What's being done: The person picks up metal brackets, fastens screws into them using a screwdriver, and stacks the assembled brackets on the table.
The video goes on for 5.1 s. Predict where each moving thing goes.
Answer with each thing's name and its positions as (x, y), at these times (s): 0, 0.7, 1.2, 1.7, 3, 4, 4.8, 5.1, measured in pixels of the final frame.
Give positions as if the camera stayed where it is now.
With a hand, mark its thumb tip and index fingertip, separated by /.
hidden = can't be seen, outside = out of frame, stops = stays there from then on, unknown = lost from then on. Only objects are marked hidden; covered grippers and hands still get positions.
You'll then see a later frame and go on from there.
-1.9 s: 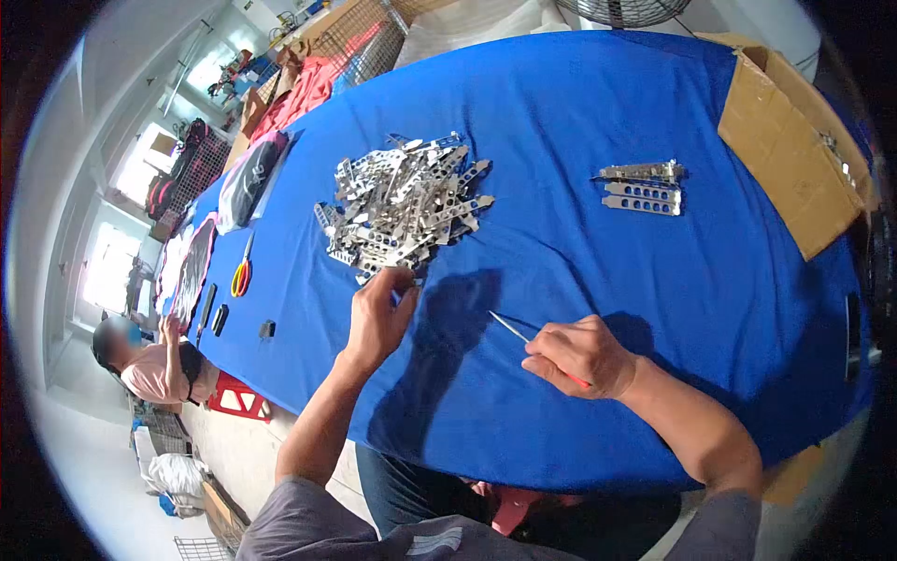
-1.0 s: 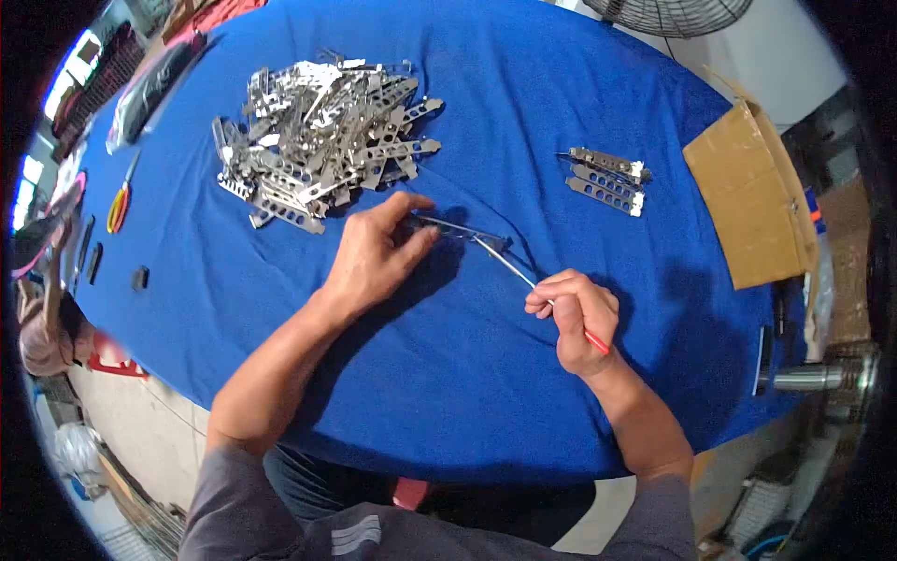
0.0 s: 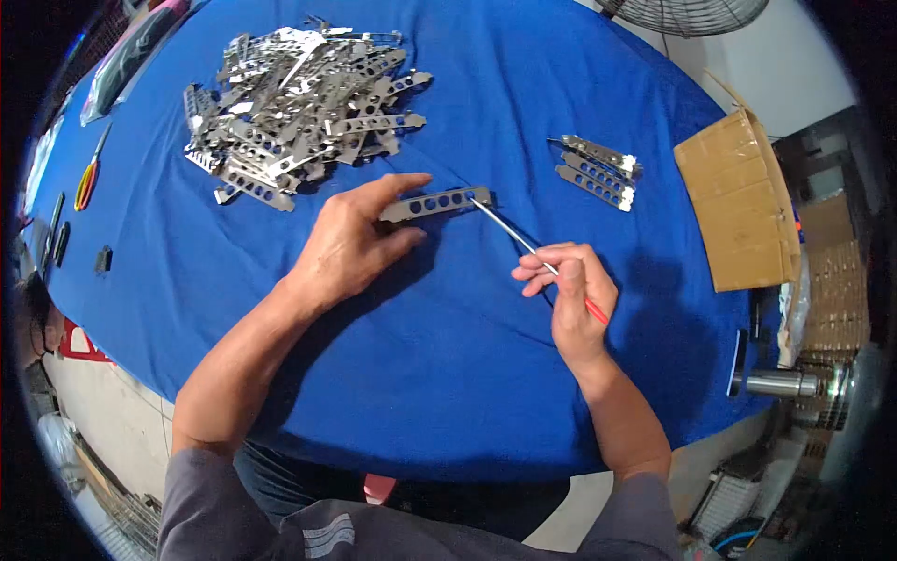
left hand: (416, 235)/(420, 183) (396, 205)/(410, 183) (408, 214)/(423, 201) (403, 215)/(423, 201) (402, 223)/(424, 202) stops
right hand: (571, 259)/(539, 258) (558, 255)/(535, 258) (538, 266)/(520, 267) (536, 266)/(520, 267) (546, 257)/(526, 262) (550, 253)/(528, 254) (547, 257)/(527, 259) (546, 256)/(524, 261)

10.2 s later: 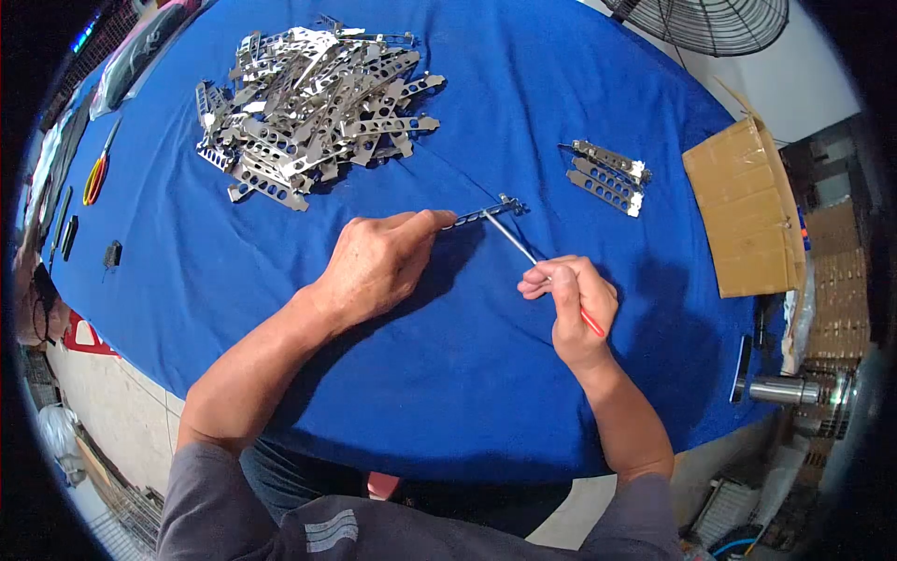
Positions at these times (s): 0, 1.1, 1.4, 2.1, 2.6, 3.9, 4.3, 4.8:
thin metal tool with red handle: (545, 273) (534, 276) (537, 279) (545, 282) (549, 285) (543, 283) (542, 283) (536, 291)
right hand: (554, 269)/(536, 274) (547, 271)/(527, 277) (545, 273)/(527, 278) (545, 275)/(535, 282) (548, 279)/(540, 289) (544, 279)/(534, 286) (547, 277)/(531, 283) (537, 285)/(526, 289)

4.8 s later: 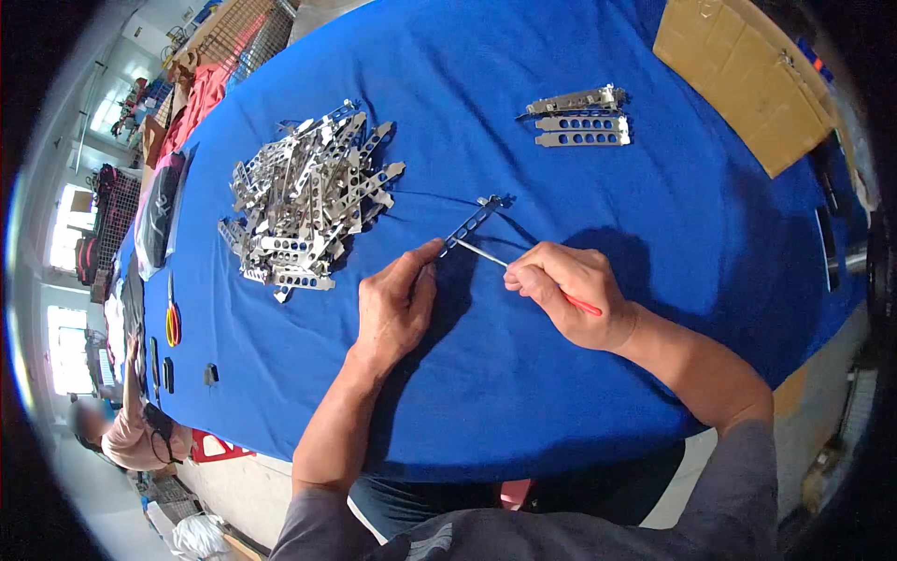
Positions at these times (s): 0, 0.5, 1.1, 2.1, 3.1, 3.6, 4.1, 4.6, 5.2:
right hand: (522, 272)/(522, 278) (517, 281)/(520, 284) (510, 285)/(516, 282) (513, 280)/(520, 280) (510, 286)/(515, 282) (508, 292)/(516, 287) (509, 287)/(514, 283) (509, 288)/(515, 285) (520, 286)/(525, 289)

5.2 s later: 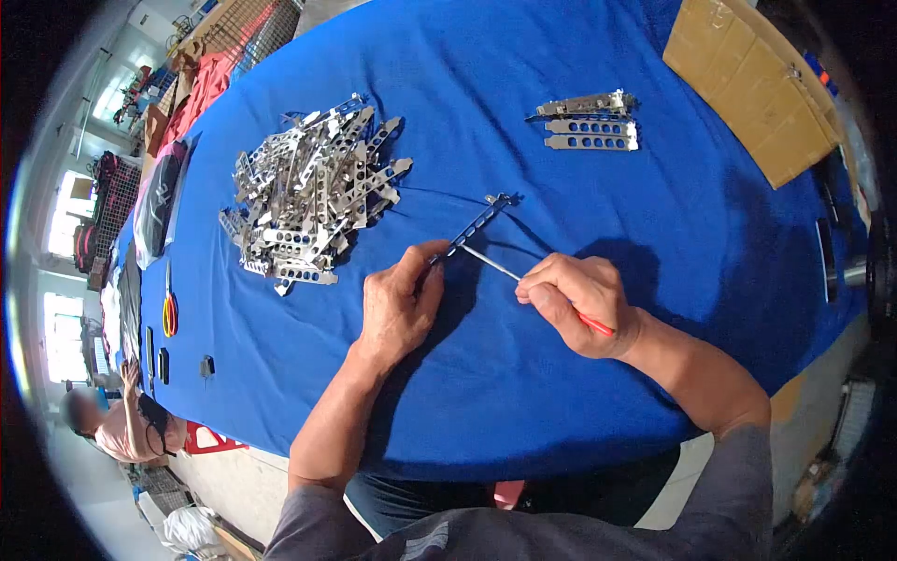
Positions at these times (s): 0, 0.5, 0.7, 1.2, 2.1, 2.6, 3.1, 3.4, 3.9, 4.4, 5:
thin metal tool with red handle: (537, 289) (527, 293) (524, 300) (525, 298) (523, 294) (523, 300) (523, 297) stops
right hand: (528, 287)/(532, 290) (508, 304)/(516, 295) (508, 306)/(516, 298) (507, 306)/(518, 295) (505, 306)/(517, 295) (504, 312)/(514, 299) (507, 306)/(513, 296) (509, 305)/(512, 294) (508, 305)/(513, 297) (510, 300)/(509, 295) (512, 297)/(508, 292)

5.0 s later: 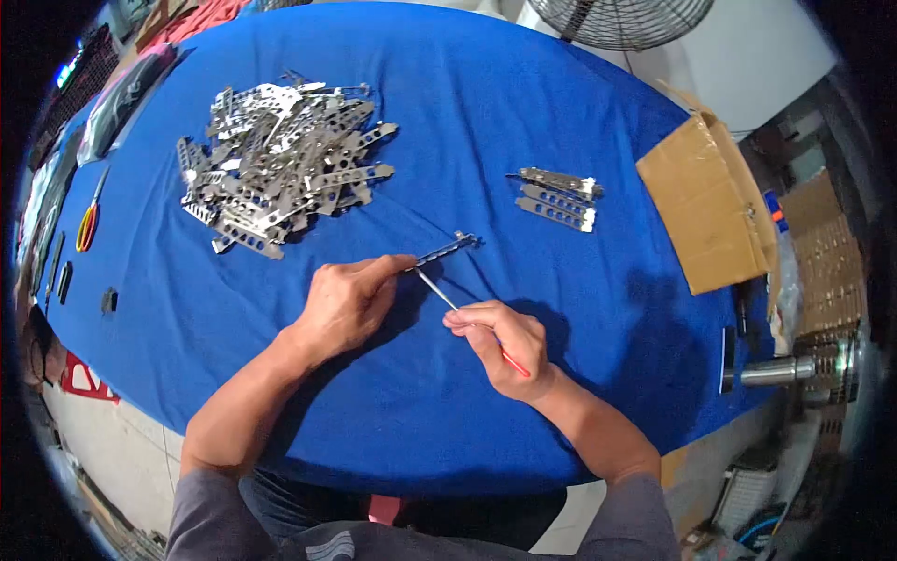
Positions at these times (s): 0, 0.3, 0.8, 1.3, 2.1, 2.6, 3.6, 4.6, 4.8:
thin metal tool with red handle: (472, 323) (477, 334) (462, 361) (464, 362) (460, 354) (460, 353) (475, 326) (471, 315) (476, 311)
perforated metal bracket: (430, 258) (427, 256) (544, 212) (564, 216) (561, 206) stops
perforated metal bracket: hidden hidden hidden hidden hidden (350, 161) (389, 260) stops
left hand: (391, 281)/(411, 258) (387, 276)/(401, 256) (511, 222)/(520, 201) (563, 238)/(582, 173) (352, 196)/(356, 183) (363, 188)/(346, 120) (352, 271)/(365, 250) (351, 279)/(372, 258) (352, 279)/(371, 258)
right hand: (463, 325)/(460, 320) (473, 335)/(467, 336) (445, 375)/(465, 368) (445, 372)/(463, 365) (450, 360)/(463, 361) (445, 361)/(462, 359) (476, 326)/(469, 328) (475, 310)/(467, 312) (475, 307)/(467, 311)

